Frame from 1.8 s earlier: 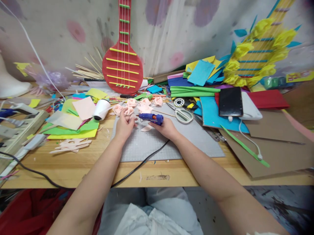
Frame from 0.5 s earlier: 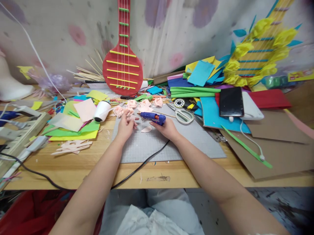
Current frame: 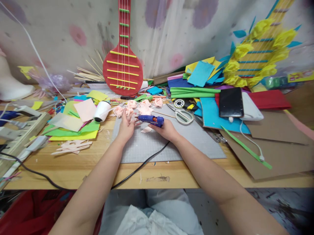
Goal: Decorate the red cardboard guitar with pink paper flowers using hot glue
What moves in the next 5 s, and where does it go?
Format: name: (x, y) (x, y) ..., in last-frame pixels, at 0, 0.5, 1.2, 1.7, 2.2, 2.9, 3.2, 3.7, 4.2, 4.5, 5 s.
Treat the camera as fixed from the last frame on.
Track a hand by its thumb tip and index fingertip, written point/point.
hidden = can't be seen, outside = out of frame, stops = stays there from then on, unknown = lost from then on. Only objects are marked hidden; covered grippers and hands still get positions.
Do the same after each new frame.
blue hot glue gun: (153, 120) (152, 120) (154, 119) (174, 108) (170, 111) (170, 115) stops
pink paper petal: (134, 119) (134, 119) (135, 118) (134, 117) (128, 114) (145, 117) (146, 117) (137, 117) (140, 117) (140, 113) hidden
left hand: (136, 118)/(126, 107) (137, 119)/(129, 106) (136, 120)/(130, 107) (135, 118)/(127, 107) (133, 118)/(126, 114) (143, 121)/(142, 113) (144, 121)/(146, 114) (140, 120)/(138, 113) (141, 116)/(137, 118) (141, 110)/(138, 112) (143, 111)/(137, 109)
right hand: (149, 125)/(150, 125) (148, 126)/(151, 126) (150, 123)/(151, 122) (166, 112)/(168, 112) (166, 119)/(172, 112) (146, 121)/(158, 108) (148, 122)/(157, 109) (148, 124)/(157, 107) (151, 122)/(159, 108) (149, 125)/(148, 120) (148, 125)/(147, 126)

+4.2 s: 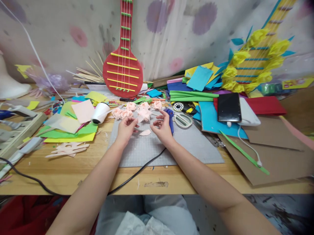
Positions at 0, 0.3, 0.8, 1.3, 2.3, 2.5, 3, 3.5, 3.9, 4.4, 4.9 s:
pink paper flower: (144, 114) (144, 114) (145, 113) (146, 113) (146, 113) (146, 113) (146, 112) (148, 111) (148, 112) (148, 112) (152, 114)
left hand: (141, 119)/(136, 120) (141, 113)/(137, 114) (142, 114)/(136, 112) (138, 112)/(133, 111) (141, 121)/(144, 107) (139, 121)/(142, 107) (139, 123)/(143, 107) (143, 120)/(148, 106) (143, 121)/(148, 107) (144, 122)/(149, 108) (139, 118)/(141, 105)
right hand: (150, 125)/(158, 111) (149, 127)/(147, 123) (147, 128)/(146, 129) (148, 124)/(154, 133) (149, 123)/(153, 133) stops

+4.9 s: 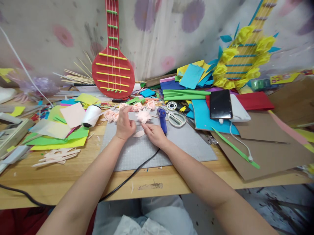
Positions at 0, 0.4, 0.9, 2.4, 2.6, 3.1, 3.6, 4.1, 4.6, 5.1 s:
blue hot glue gun: (162, 119) (162, 119) (162, 119) (164, 115) (173, 111) (172, 113) (168, 115) stops
pink paper flower: (144, 116) (143, 116) (145, 116) hidden (134, 113) (134, 116) (131, 118) stops
left hand: (132, 120)/(133, 106) (136, 117)/(134, 116) (142, 124)/(147, 113) unknown
right hand: (141, 125)/(145, 135) (144, 124)/(148, 132) (161, 111)/(175, 106) (159, 120)/(161, 120) (165, 115)/(166, 115) (165, 118)/(167, 116) (163, 121)/(165, 118) (164, 121)/(166, 119) (164, 121)/(167, 118) (166, 121)/(168, 115)

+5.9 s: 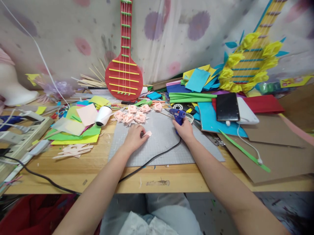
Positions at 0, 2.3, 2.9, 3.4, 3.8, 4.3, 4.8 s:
blue hot glue gun: (179, 116) (181, 115) (169, 119) (170, 119) (175, 116) stops
pink paper petal: (148, 134) (109, 129) stops
left hand: (148, 135)/(145, 134) (106, 121)/(105, 119) (138, 118)/(135, 123) (145, 123)/(146, 126) (141, 123)/(138, 125) (139, 124)/(139, 127) (139, 118)/(139, 122)
right hand: (173, 120)/(176, 117) (175, 118)/(177, 117) (166, 123)/(167, 119) (167, 124)/(169, 119) (169, 121)/(172, 118) stops

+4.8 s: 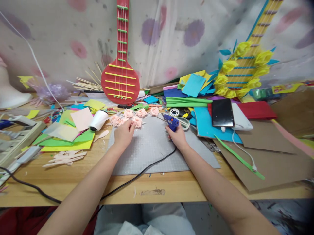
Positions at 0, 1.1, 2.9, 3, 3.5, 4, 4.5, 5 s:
red cardboard guitar: (121, 82) (121, 82) (107, 90) (108, 104) (126, 149) (129, 152) (125, 141) (132, 91)
left hand: (135, 123)/(135, 127) (109, 99)/(104, 95) (70, 99)/(74, 103) (59, 106)/(63, 109) (75, 144)/(92, 121) (94, 144)/(106, 135) (89, 126)/(102, 110) (100, 108)/(106, 109)
right hand: (166, 126)/(170, 123) (167, 127)/(172, 122) (136, 80)/(132, 75) (134, 89)/(129, 85) (137, 123)/(132, 121) unknown

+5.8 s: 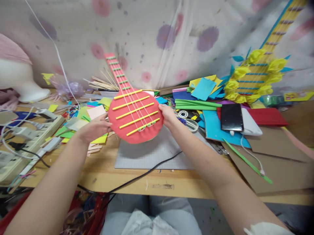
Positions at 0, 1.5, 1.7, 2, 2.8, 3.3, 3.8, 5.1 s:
blue hot glue gun: (182, 121) (182, 121) (182, 121) (182, 121) (182, 121) (182, 121) (181, 125) (199, 122)
red cardboard guitar: (135, 114) (136, 148) (136, 143) (138, 138) (138, 137) (138, 137) (138, 137) (155, 136)
left hand: (114, 123)/(119, 113) (137, 118)/(135, 124) unknown
right hand: (157, 105)/(154, 104) (147, 124)/(144, 124) (146, 120)/(143, 118) (147, 115)/(144, 116) (155, 112)/(153, 113) (201, 109)/(190, 116) (174, 129)/(180, 122) (188, 123)/(189, 123)

